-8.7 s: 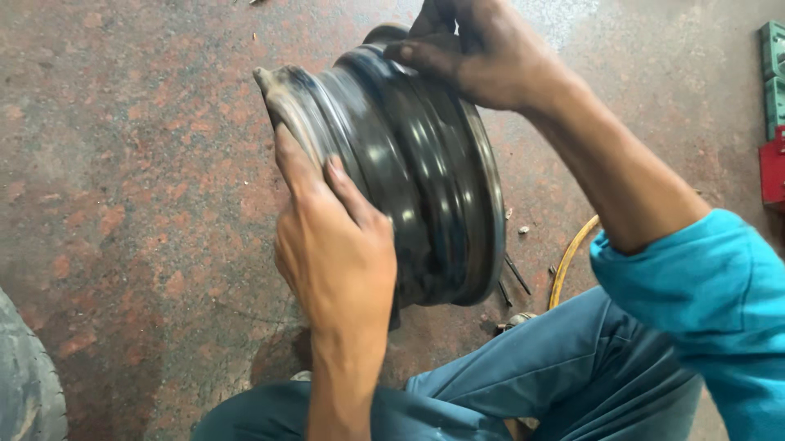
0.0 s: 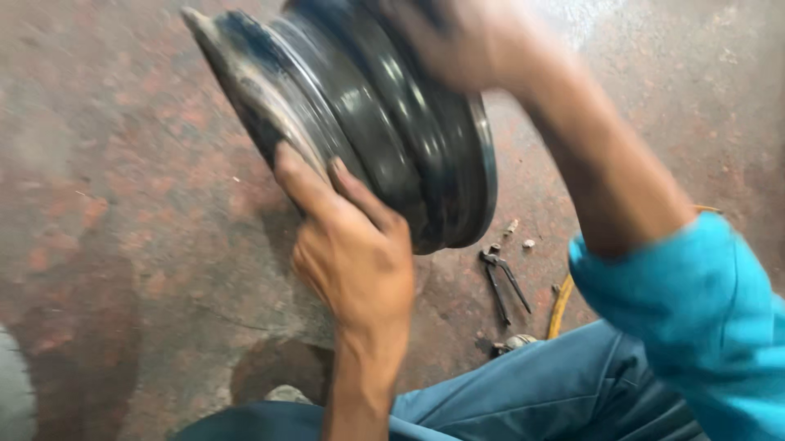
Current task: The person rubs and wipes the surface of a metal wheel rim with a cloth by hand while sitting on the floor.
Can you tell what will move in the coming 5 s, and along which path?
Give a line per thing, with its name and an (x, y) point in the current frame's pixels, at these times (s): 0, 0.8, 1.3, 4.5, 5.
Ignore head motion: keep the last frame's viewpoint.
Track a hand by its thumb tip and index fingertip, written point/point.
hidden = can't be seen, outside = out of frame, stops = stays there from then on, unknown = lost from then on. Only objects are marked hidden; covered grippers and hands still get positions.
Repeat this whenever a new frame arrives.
black steel wheel rim: (362, 120) (377, 111) (387, 165) (372, 131) (378, 152)
small dark abrasive cloth: hidden hidden (529, 161) hidden (391, 13)
left hand: (342, 165)/(291, 141) (383, 186)/(335, 161) (383, 261)/(377, 267) (380, 240)/(355, 244) (391, 286)/(368, 283)
right hand: (417, 37)/(406, 19) outside (538, 168)/(531, 166) outside/(374, 2) (394, 21)/outside

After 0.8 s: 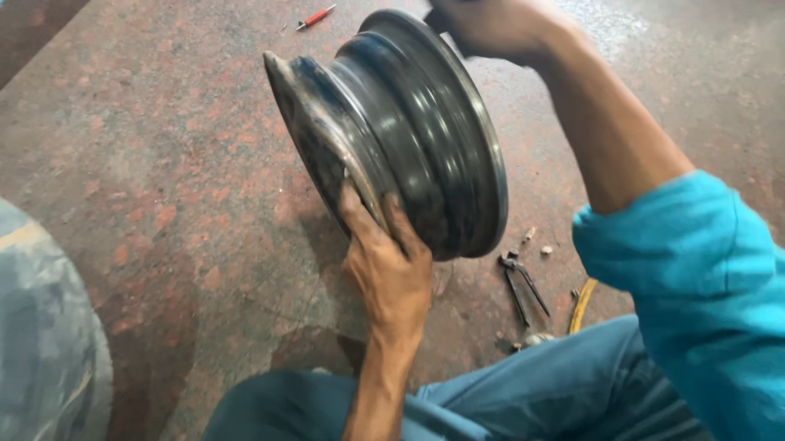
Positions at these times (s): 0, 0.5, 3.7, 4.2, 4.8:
black steel wheel rim: (390, 141) (399, 188) (386, 158) (391, 176) (389, 158)
small dark abrasive cloth: hidden (531, 184) hidden (402, 55) (467, 237)
left hand: (395, 208)/(352, 185) (395, 276)/(391, 281) (392, 257)/(370, 260) (403, 299)/(383, 296) (360, 189)/(371, 222)
right hand: (441, 7)/(423, 16) (539, 191)/(533, 189) (387, 32)/(390, 42) (405, 62)/(405, 39) (454, 233)/(454, 219)

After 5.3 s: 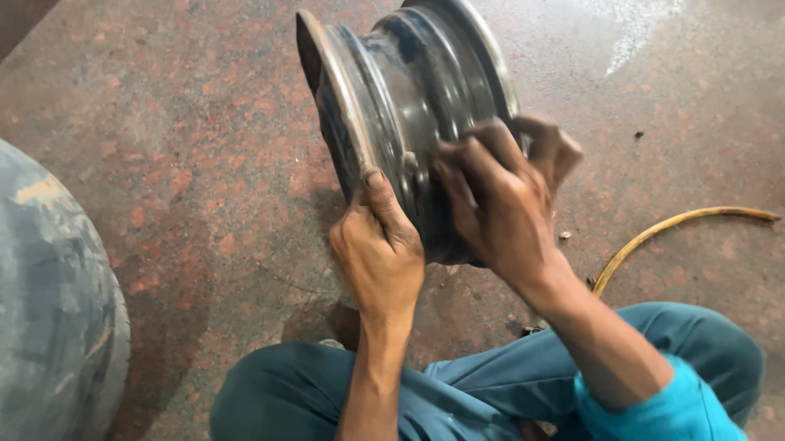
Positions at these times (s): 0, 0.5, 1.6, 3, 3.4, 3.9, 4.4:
black steel wheel rim: (411, 123) (410, 127) (416, 143) (421, 145) (418, 130) (409, 133) (423, 153)
small dark abrasive cloth: (446, 157) (430, 144) hidden hidden (414, 182) hidden hidden
left hand: (381, 172)/(398, 187) (394, 189)/(410, 210) (420, 238)/(424, 244) (419, 260)/(433, 259) (402, 235)/(425, 248) (387, 222)/(411, 234) (428, 269)/(427, 269)
right hand: (435, 158)/(440, 140) (426, 142)/(433, 133) (387, 52)/(379, 41) (354, 41)/(357, 22) (416, 191)/(425, 183) (303, 59)/(314, 57) (301, 56)/(314, 50)

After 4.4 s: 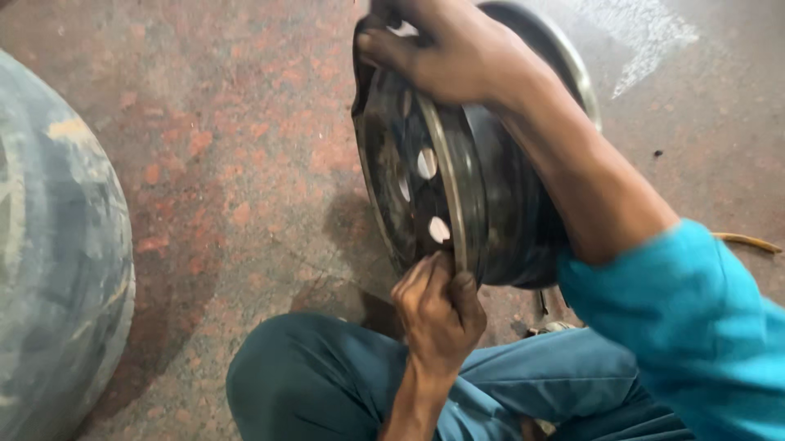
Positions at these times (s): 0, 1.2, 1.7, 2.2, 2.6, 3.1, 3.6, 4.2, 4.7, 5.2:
black steel wheel rim: (472, 149) (466, 149) (477, 157) (434, 169) (402, 124) (386, 158) (396, 149) (414, 163) (419, 182) (423, 184)
small dark abrasive cloth: hidden hidden hidden (585, 116) (547, 201) (543, 139) (493, 76) (528, 123) (513, 204) (515, 179)
left hand: (466, 260)/(459, 262) (448, 258)/(452, 273) (444, 216)/(427, 86) (528, 168)/(440, 122) (466, 118)/(467, 56) (485, 79)/(453, 61) (364, 42)/(332, 70) (342, 77)/(325, 103) (350, 72)/(321, 62) (353, 87)/(328, 89)
right hand: (370, 43)/(380, 39) (378, 25)/(379, 16) (574, 176)/(573, 181) (592, 115)/(576, 121) (551, 188)/(539, 190) (551, 145)/(533, 139) (468, 93)/(477, 88) (520, 58)/(520, 73) (502, 191)/(520, 195) (469, 88)/(479, 69)

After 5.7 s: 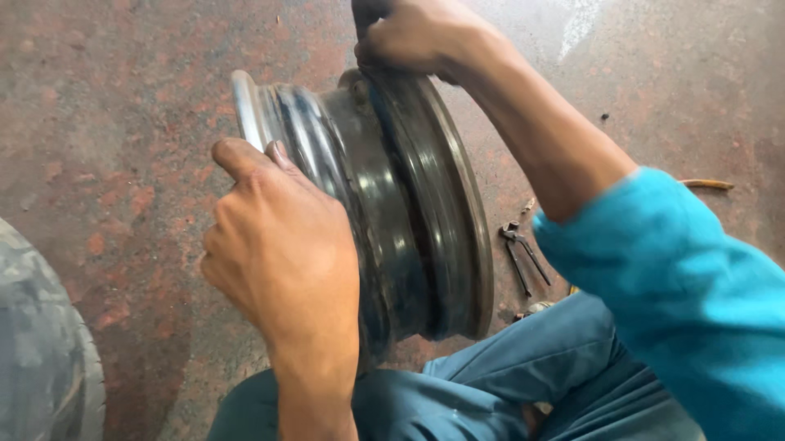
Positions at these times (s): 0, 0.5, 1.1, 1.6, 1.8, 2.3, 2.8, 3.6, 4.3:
black steel wheel rim: (368, 211) (375, 207) (368, 197) (376, 207) (369, 196) (365, 182) (370, 195) (372, 189) (360, 185)
small dark abrasive cloth: (460, 170) (457, 145) (454, 192) (455, 169) (455, 160) (456, 137) (457, 143) (460, 154) (439, 219)
left hand: (272, 148)/(251, 161) (287, 176)/(259, 186) (291, 181)/(268, 200) (287, 164)/(265, 173) (286, 165)/(267, 178) (274, 119)/(236, 115) (276, 135)/(249, 140) (288, 161)/(264, 173) (284, 158)/(257, 174)
right hand: (368, 53)/(381, 39) (440, 145)/(449, 106) (447, 198)/(435, 159) (428, 156)/(405, 106) (451, 220)/(446, 148) (438, 144)/(454, 102) (394, 76)/(388, 54) (458, 160)/(471, 107) (447, 205)/(441, 160)

